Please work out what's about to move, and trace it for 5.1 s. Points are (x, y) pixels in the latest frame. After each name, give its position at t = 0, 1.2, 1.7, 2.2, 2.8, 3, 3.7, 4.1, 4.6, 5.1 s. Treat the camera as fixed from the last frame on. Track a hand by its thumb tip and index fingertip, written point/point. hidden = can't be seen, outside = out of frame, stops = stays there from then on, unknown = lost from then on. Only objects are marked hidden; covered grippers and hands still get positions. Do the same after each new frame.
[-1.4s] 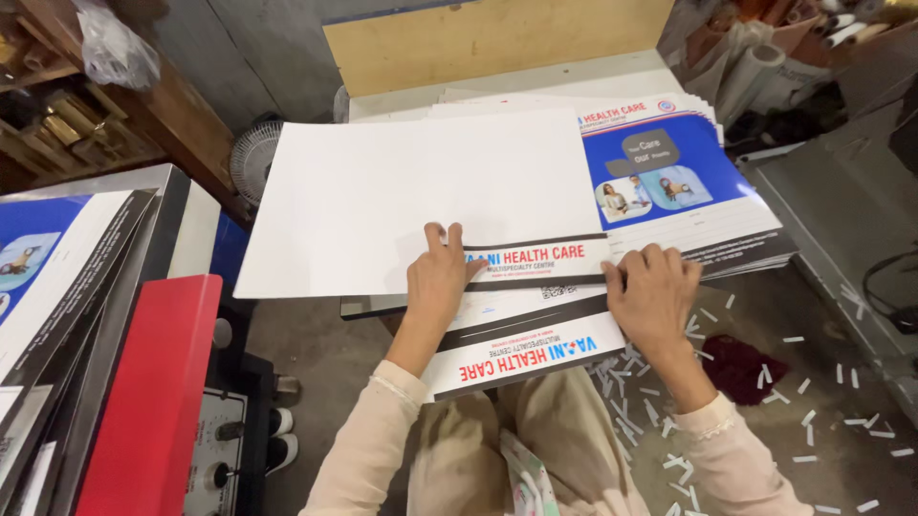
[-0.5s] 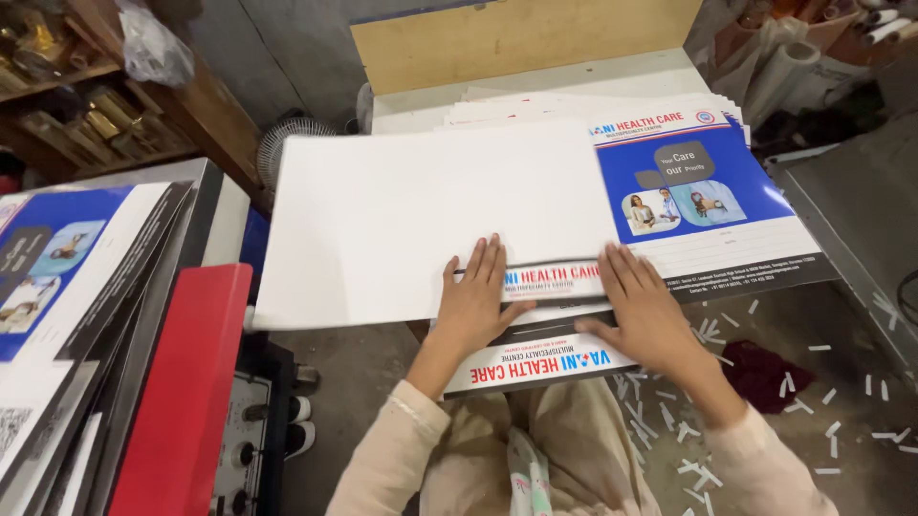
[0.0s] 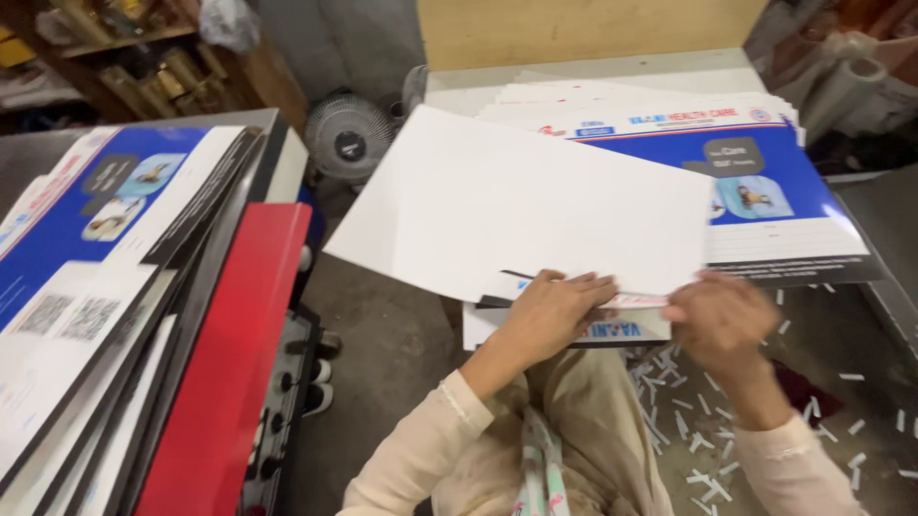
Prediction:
blue and white printed folder: (531, 215) outside (39, 298) outside (158, 215) stops
blue and white printed folder: (732, 208) (732, 208) (732, 208) (732, 208) (637, 204) (700, 139) (515, 176) (504, 186) (513, 189) (660, 136)
left hand: (595, 316)/(614, 285) (147, 496)/outside (120, 482)/(25, 504) (194, 437)/(125, 446) (531, 419)/(512, 381) (658, 357)/(597, 276) (552, 288)/(571, 270) (575, 236)/(560, 211) (538, 265)/(521, 210) (528, 165)/(523, 148)
right hand: (659, 302)/(673, 301) (64, 436)/(26, 400) (185, 210)/(207, 137) (217, 251)/(207, 181) (564, 311)/(543, 283) (753, 251)/(743, 209) (620, 309)/(631, 263) (595, 231)/(597, 203) (706, 264)/(720, 248) (611, 348)/(598, 334)

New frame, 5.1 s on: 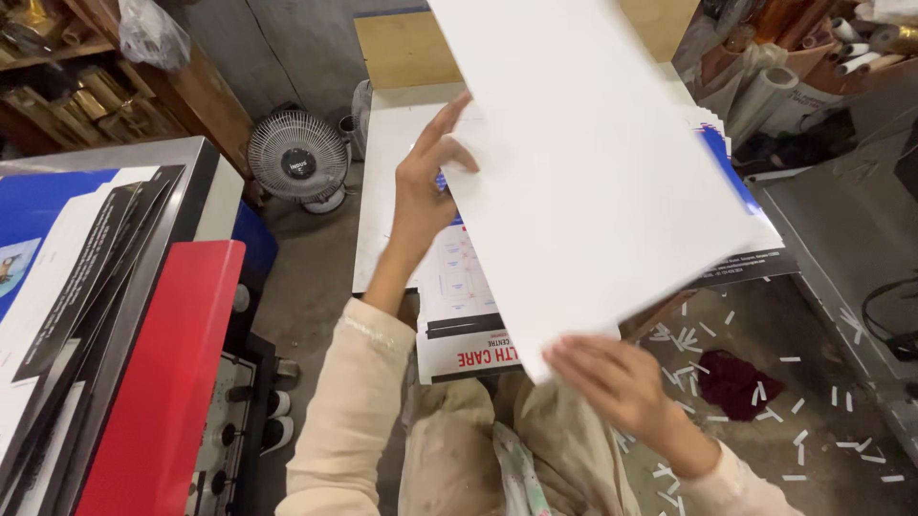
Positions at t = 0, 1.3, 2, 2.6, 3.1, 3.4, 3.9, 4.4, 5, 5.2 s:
blue and white printed folder: (595, 158) (614, 172) (614, 177) (612, 180) (610, 182) (615, 180) (615, 181) (608, 186) (475, 202) (461, 178)
left hand: (474, 187)/(466, 171) (526, 291)/(528, 279) (521, 302)/(533, 285) (521, 300)/(532, 285) (525, 298)/(531, 287) (520, 301)/(531, 288) (524, 297)/(533, 282) (537, 305)/(539, 285) (578, 349)/(576, 343) (578, 335)/(575, 330)
right hand: (563, 364)/(549, 352) (565, 286)/(565, 272) (531, 289)/(539, 288) (530, 290)/(534, 286) (530, 291)/(528, 285) (532, 291)/(536, 290) (532, 286)/(540, 283) (694, 351)/(693, 324) (610, 328)/(619, 317) (608, 319)/(608, 308)

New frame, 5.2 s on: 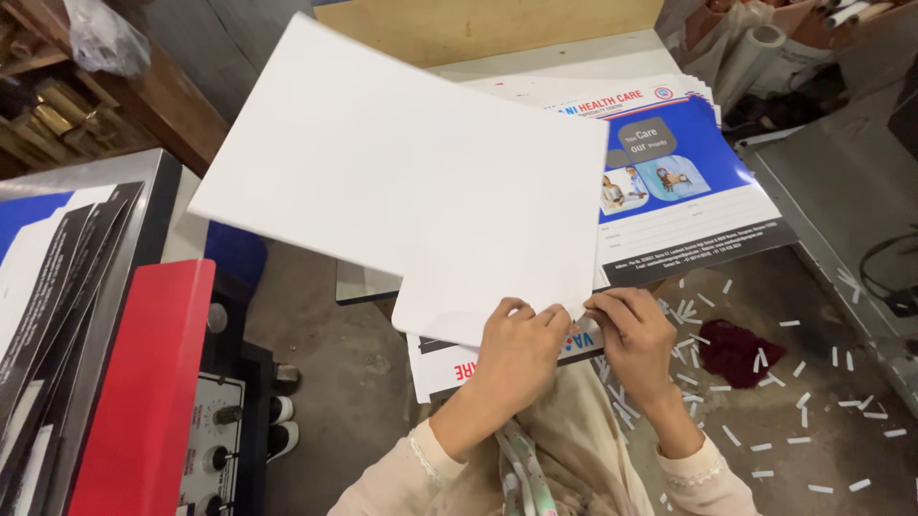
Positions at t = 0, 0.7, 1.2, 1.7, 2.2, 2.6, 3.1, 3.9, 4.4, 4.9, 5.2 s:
blue and white printed folder: (423, 179) (410, 207) (400, 211) (419, 200) (452, 236) (290, 215) outside outside stops
blue and white printed folder: (631, 193) (631, 193) (631, 193) (631, 193) (631, 193) (631, 193) (631, 193) (555, 220) (587, 122) (401, 157) (458, 202)
left hand: (564, 332)/(560, 327) (483, 254)/(456, 227) (467, 256)/(447, 223) (532, 344)/(516, 261) (539, 330)/(561, 286) (386, 298)/(357, 251) (369, 337)/(306, 304) (457, 435)/(404, 328) (565, 299)/(481, 260) (495, 301)/(511, 269) (497, 298)/(501, 284)
right hand: (594, 311)/(593, 300) (609, 251)/(631, 248) (542, 299)/(579, 225) (585, 336)/(592, 287) (594, 334)/(616, 317) (399, 309)/(404, 294) outside (530, 402)/(484, 331) (654, 234)/(650, 206) (590, 291)/(577, 277) (545, 315)/(544, 260)

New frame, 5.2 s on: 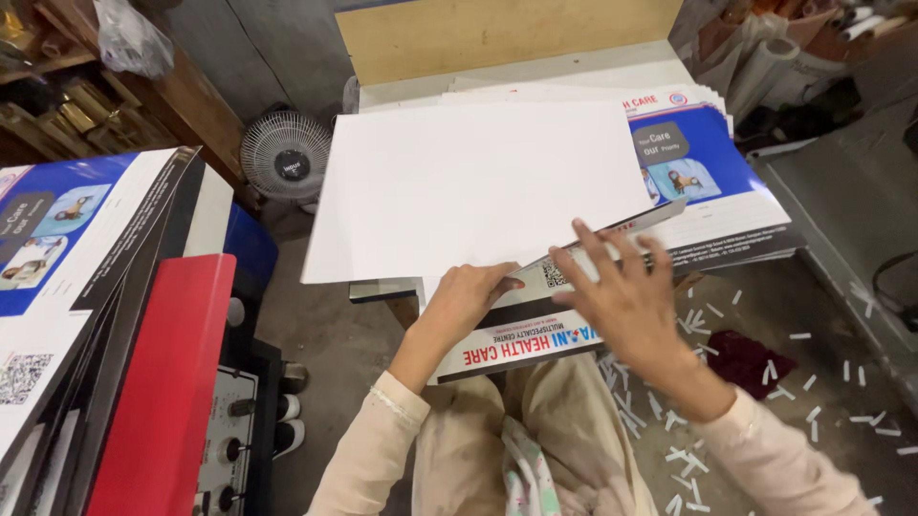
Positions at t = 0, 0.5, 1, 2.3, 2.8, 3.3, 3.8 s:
blue and white printed folder: (480, 189) (453, 201) (452, 194) (602, 159) (601, 155) (585, 157) (587, 152)
left hand: (513, 286)/(517, 272) (521, 256)/(496, 225) (479, 275)/(457, 233) (508, 293)/(497, 257) (514, 304)/(520, 276) (505, 286)/(508, 271) (505, 295)/(511, 284)
right hand: (561, 300)/(561, 246) (554, 233)/(559, 216) (640, 226)/(662, 214) (518, 289)/(524, 269) (545, 280)/(548, 274) (515, 280)/(522, 242) (514, 281)/(505, 234)

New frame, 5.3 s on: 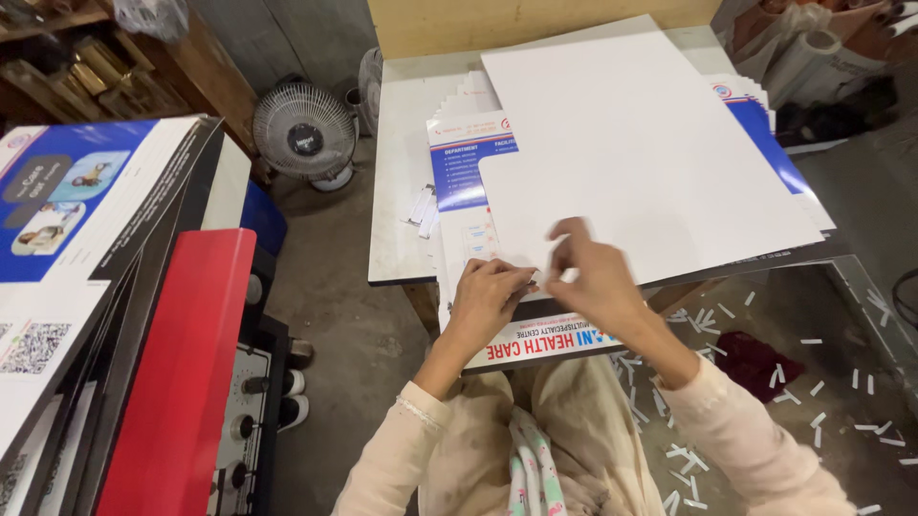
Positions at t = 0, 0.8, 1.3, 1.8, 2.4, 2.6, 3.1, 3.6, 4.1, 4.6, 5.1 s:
blue and white printed folder: (628, 155) (615, 169) (569, 183) (476, 183) (464, 186) (466, 187) (485, 197) (497, 224) outside outside (61, 247)
blue and white printed folder: (462, 198) (462, 198) (462, 198) (462, 198) (462, 198) (462, 198) (462, 198) (462, 198) (462, 198) (462, 198) (591, 196)
left hand: (527, 288)/(533, 272) (573, 318)/(574, 311) (537, 301)/(538, 284) (526, 245)/(500, 209) (505, 254)/(494, 219) (504, 252)/(495, 218) (527, 285)/(506, 231) (564, 292)/(583, 248) (155, 322)/(170, 283) (179, 422)/(161, 392) (501, 390)/(468, 290)
right hand: (553, 277)/(555, 237) (613, 317)/(612, 309) (698, 325)/(701, 322) (657, 255)/(669, 260) (589, 284)/(621, 209) (606, 292)/(642, 216) (640, 334)/(641, 289) (686, 279)/(698, 265) (300, 259)/(225, 215) (136, 318)/(38, 333) (558, 374)/(519, 294)

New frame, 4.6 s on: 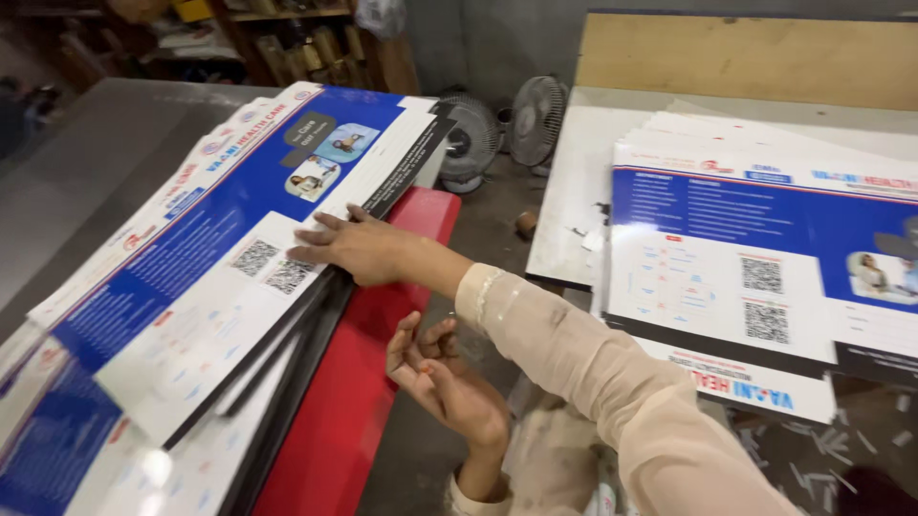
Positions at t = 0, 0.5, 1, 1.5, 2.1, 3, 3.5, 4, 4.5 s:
blue and white printed folder: (258, 229) (405, 193) stops
blue and white printed folder: (803, 258) (850, 271) (848, 278) outside (698, 220) (716, 206) (857, 182) (839, 196) (830, 192)
left hand: (426, 360)/(402, 330) (686, 437)/(677, 327) (657, 410)/(664, 399) (847, 320)/outside (691, 319)/(693, 311) (656, 295)/(667, 274) (642, 217)/(641, 179) (688, 335)/(693, 301) (666, 344)/(688, 294)
right hand: (359, 264)/(294, 254) (731, 444)/(703, 348) (786, 360)/(767, 342) outside (772, 334)/(771, 316) (888, 396)/(879, 375) (743, 360)/(729, 349) (695, 330)/(712, 313) (713, 342)/(712, 324)

